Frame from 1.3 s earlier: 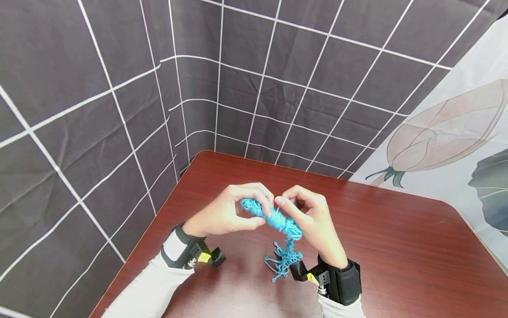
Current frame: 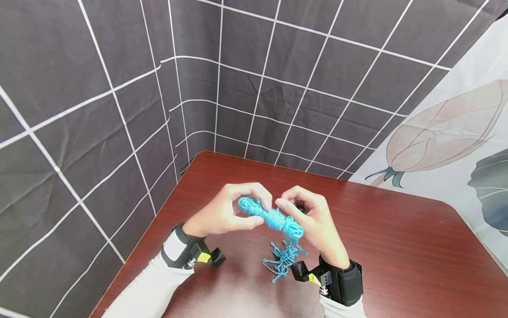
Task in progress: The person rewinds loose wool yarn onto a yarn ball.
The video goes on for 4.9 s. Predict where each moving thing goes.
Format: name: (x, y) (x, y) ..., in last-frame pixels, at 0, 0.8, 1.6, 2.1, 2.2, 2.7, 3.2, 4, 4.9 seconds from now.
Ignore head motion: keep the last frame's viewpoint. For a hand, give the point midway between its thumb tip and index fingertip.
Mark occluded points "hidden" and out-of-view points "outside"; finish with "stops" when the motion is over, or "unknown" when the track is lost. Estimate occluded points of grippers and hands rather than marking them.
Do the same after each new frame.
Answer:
blue yarn ball: (271, 217) (264, 195) (265, 187) (264, 203) (269, 212) (273, 206) (264, 187) (269, 199) (272, 219)
left hand: (269, 215) (266, 197) (263, 193) (267, 205) (269, 214) (268, 209) (264, 191) (264, 202) (266, 219)

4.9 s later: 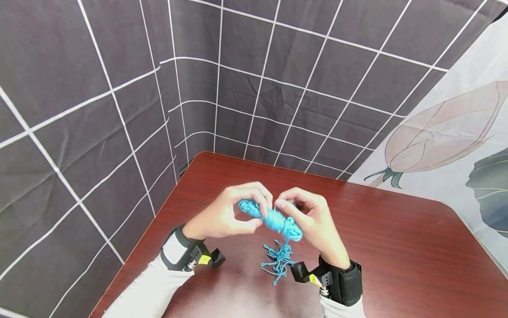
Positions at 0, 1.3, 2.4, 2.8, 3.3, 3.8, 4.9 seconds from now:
blue yarn ball: (271, 219) (267, 203) (268, 211) (263, 186) (269, 217) (261, 187) (263, 188)
left hand: (266, 219) (261, 207) (263, 213) (262, 193) (264, 216) (258, 194) (260, 195)

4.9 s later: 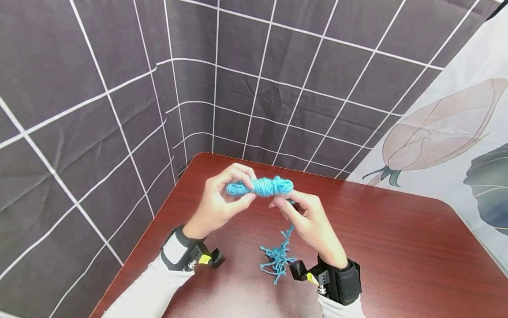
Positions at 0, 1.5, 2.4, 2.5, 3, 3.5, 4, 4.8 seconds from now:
blue yarn ball: (260, 187) (261, 188) (263, 217) (263, 211) (264, 194) (275, 221) (266, 188) (275, 220)
loose tangled blue yarn: (279, 258) (278, 258) (283, 260) (283, 261) (284, 262) (292, 263) (293, 261) (287, 260)
left hand: (257, 194) (261, 195) (259, 220) (261, 215) (265, 200) (271, 222) (265, 192) (271, 221)

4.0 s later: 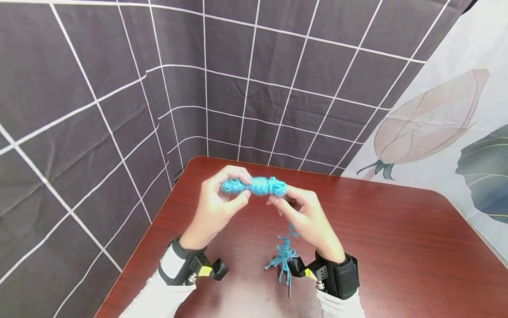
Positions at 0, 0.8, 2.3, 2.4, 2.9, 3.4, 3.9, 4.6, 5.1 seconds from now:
blue yarn ball: (255, 186) (265, 216) (263, 203) (258, 192) (251, 195) (262, 205) (254, 186) (258, 201) (253, 183)
loose tangled blue yarn: (284, 256) (277, 255) (274, 252) (275, 250) (274, 245) (276, 241) (271, 243) (273, 239) (273, 239)
left hand: (254, 190) (260, 218) (258, 206) (256, 197) (254, 196) (258, 207) (254, 190) (256, 202) (254, 184)
right hand: (275, 204) (274, 203) (270, 204) (268, 203) (268, 207) (272, 203) (263, 207) (272, 201) (265, 201)

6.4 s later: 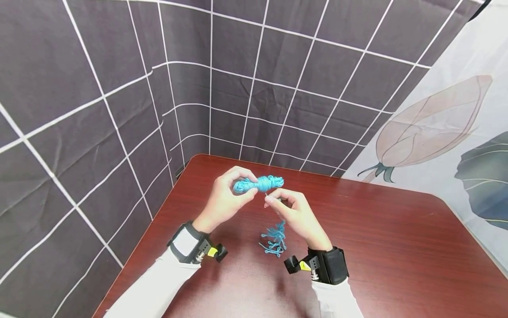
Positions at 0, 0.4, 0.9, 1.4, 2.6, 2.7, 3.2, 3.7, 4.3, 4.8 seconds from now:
blue yarn ball: (259, 185) (260, 197) (267, 209) (257, 186) (253, 183) (254, 186) (262, 211) (255, 184) (261, 202) (262, 198)
loose tangled blue yarn: (275, 239) (278, 237) (285, 235) (281, 238) (276, 229) (274, 229) (282, 230) (276, 233) (285, 227) (280, 229)
left hand: (259, 186) (261, 198) (266, 209) (257, 188) (254, 185) (255, 188) (260, 208) (255, 187) (258, 202) (260, 201)
right hand: (269, 204) (274, 198) (272, 193) (263, 204) (264, 202) (264, 202) (268, 197) (264, 201) (268, 195) (269, 196)

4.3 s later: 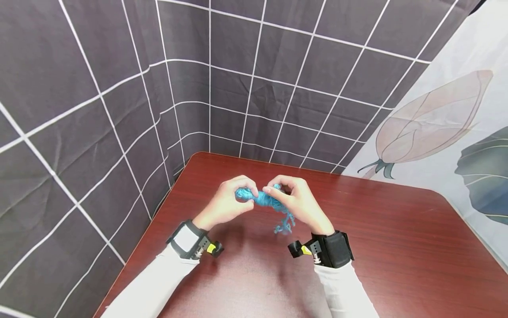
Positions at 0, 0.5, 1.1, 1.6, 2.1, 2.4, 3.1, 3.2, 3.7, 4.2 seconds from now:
blue yarn ball: (260, 199) (262, 195) (253, 184) (263, 203) (255, 179) (254, 182) (260, 196) (255, 186) (252, 183) (263, 209)
loose tangled blue yarn: (285, 223) (279, 225) (278, 225) (283, 226) (276, 228) (282, 224) (278, 228) (278, 229) (278, 233) (280, 234)
left hand: (258, 199) (260, 198) (254, 188) (260, 204) (254, 183) (253, 186) (257, 198) (254, 190) (251, 186) (259, 211)

